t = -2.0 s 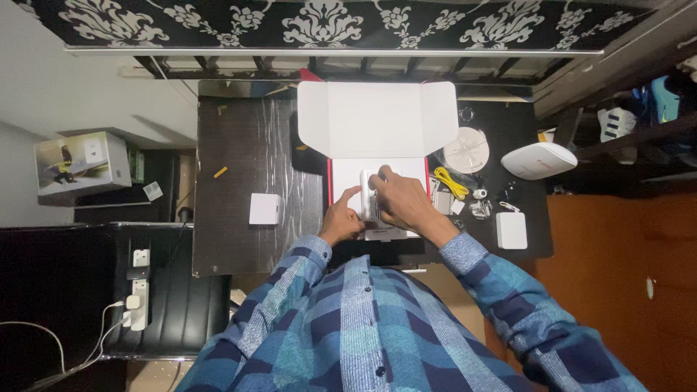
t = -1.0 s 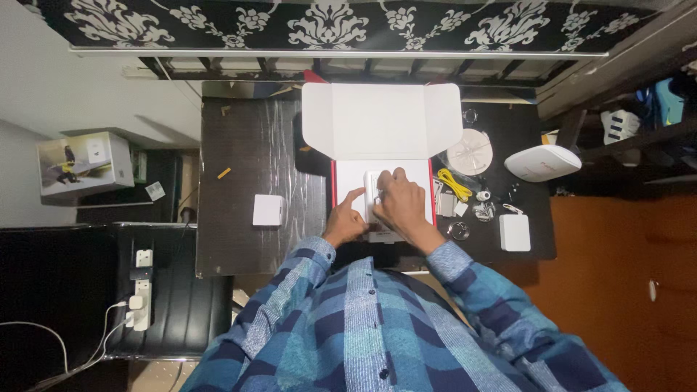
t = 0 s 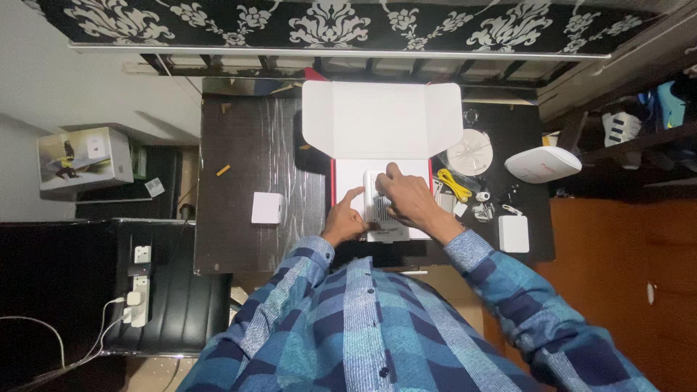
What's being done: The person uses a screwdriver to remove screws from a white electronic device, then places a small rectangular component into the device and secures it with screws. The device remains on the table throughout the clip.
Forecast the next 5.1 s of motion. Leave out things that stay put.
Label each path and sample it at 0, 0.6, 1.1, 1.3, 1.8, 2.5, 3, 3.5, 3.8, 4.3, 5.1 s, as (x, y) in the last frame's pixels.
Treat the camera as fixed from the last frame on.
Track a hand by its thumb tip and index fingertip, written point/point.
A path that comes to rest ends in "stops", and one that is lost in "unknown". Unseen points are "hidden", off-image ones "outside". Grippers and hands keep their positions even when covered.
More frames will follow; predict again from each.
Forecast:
black-handled screwdriver: (381, 184) (380, 189) (376, 189) (375, 187) (376, 179) (378, 181) (376, 186) (373, 183) (374, 186) (379, 189) (409, 183)
left hand: (376, 227)/(362, 190) (374, 227)/(363, 189) (373, 226)/(360, 190) (369, 227)/(361, 190) (364, 226)/(360, 191) (362, 228)/(354, 189) (359, 230)/(354, 188) (368, 226)/(352, 188) (365, 227)/(354, 188) (370, 228)/(354, 189) (378, 233)/(362, 193)
right hand: (393, 202)/(386, 187) (385, 206)/(383, 191) (391, 211)/(380, 193) (386, 205)/(377, 190) (380, 204)/(377, 179) (375, 193)/(383, 175) (374, 197)/(379, 186) (385, 211)/(378, 184) (381, 211)/(382, 189) (377, 205)/(385, 188) (398, 186)/(397, 185)

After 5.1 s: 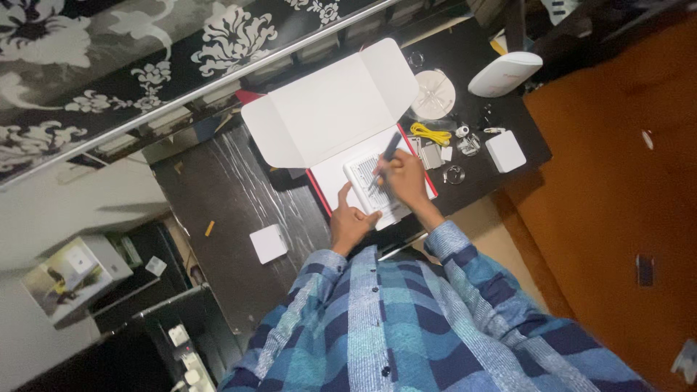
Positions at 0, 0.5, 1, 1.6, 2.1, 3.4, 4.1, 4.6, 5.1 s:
left hand: (380, 214)/(347, 184) (383, 212)/(355, 185) (395, 203)/(377, 185) (409, 186)/(410, 176) (412, 188)/(412, 178) (402, 197)/(406, 207) (396, 200)/(402, 200) (389, 201)/(384, 199) (390, 201)/(386, 201)
right hand: (378, 163)/(377, 161) (403, 174)/(406, 164) (441, 169)/(439, 165) (466, 176)/(467, 171) (459, 173)/(458, 170) (415, 202)/(414, 201) (413, 194)/(412, 193) (406, 189)/(405, 187) (407, 191)/(407, 189)

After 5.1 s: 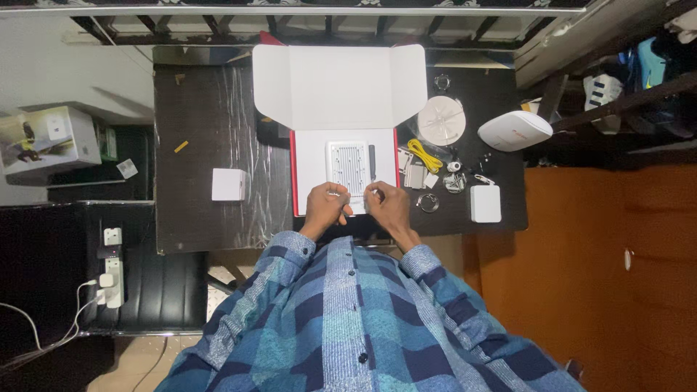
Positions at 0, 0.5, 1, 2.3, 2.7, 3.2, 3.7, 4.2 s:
black-handled screwdriver: (372, 164) (374, 165) (388, 163) (397, 175) (396, 175) (391, 179) (388, 183) (386, 186)
left hand: (348, 195)/(346, 194) (349, 196)/(347, 194) (352, 196)/(351, 196) (366, 192)/(357, 182) (366, 193)/(358, 184) (365, 194)/(357, 184) (365, 194)/(361, 185) (360, 192)/(362, 184)
right hand: (368, 192)/(369, 191) (376, 171)/(385, 168) (387, 168)/(392, 165) (387, 177)/(392, 172) (386, 179)/(390, 174) (383, 184)/(384, 175) (386, 190)/(378, 183) (391, 189)/(376, 183)

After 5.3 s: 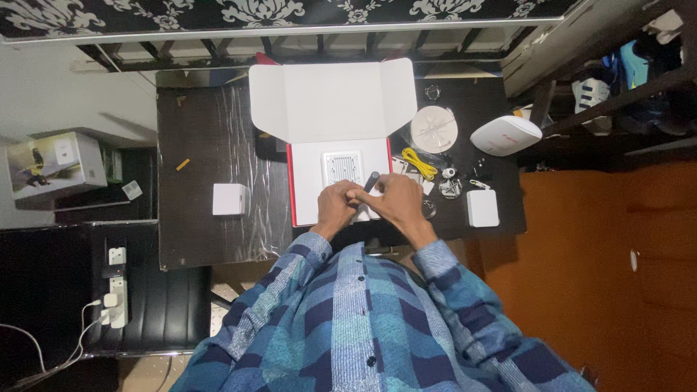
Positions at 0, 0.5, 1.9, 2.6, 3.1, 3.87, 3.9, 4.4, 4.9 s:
left hand: (360, 197)/(361, 191) (362, 197)/(365, 192) (358, 218)/(354, 187) (356, 220)/(349, 185) (353, 219)/(349, 185) (347, 224)/(351, 186) stops
right hand: (354, 198)/(380, 196) (382, 193)/(368, 178) (371, 195)/(369, 166) (372, 194)/(378, 179) (370, 196)/(377, 163) (367, 194)/(375, 174) (367, 192)/(374, 175) (373, 199)/(374, 160) (366, 184)/(377, 175)

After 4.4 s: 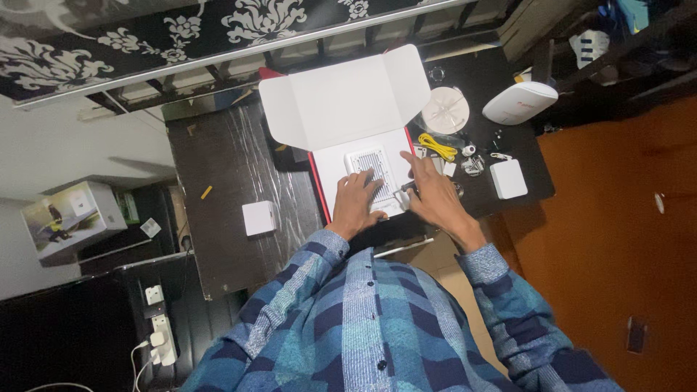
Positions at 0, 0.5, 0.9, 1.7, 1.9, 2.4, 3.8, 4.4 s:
right hand: (409, 191)/(405, 152) (399, 177)/(407, 166) (407, 190)/(409, 166) (402, 181)/(409, 168) (409, 186)/(417, 159) (404, 177)/(411, 167) (402, 182)/(408, 160) (402, 186)/(402, 153)

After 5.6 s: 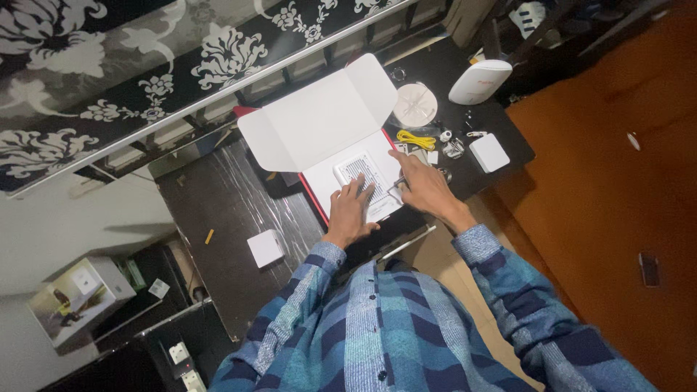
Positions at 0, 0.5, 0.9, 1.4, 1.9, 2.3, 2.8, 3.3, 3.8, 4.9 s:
black-handled screwdriver: (399, 183) (396, 182) (395, 186) (393, 185) (391, 182) (386, 179) (386, 175) (389, 177) (391, 165) (386, 168)
left hand: (376, 232)/(372, 183) (374, 230)/(372, 183) (386, 225)/(371, 184) (388, 223)/(370, 182) (387, 222)/(371, 182) (386, 223)/(371, 183) (385, 223)/(371, 183) (385, 221)/(371, 182) stops
right hand: (402, 187)/(393, 148) (394, 174)/(397, 149) (391, 182)/(388, 164) (392, 185)/(392, 167) (395, 190)/(393, 177) (401, 195)/(387, 176) (389, 193)/(387, 175) (385, 189)/(388, 166) (384, 176)/(395, 170) (439, 191)/(455, 172)

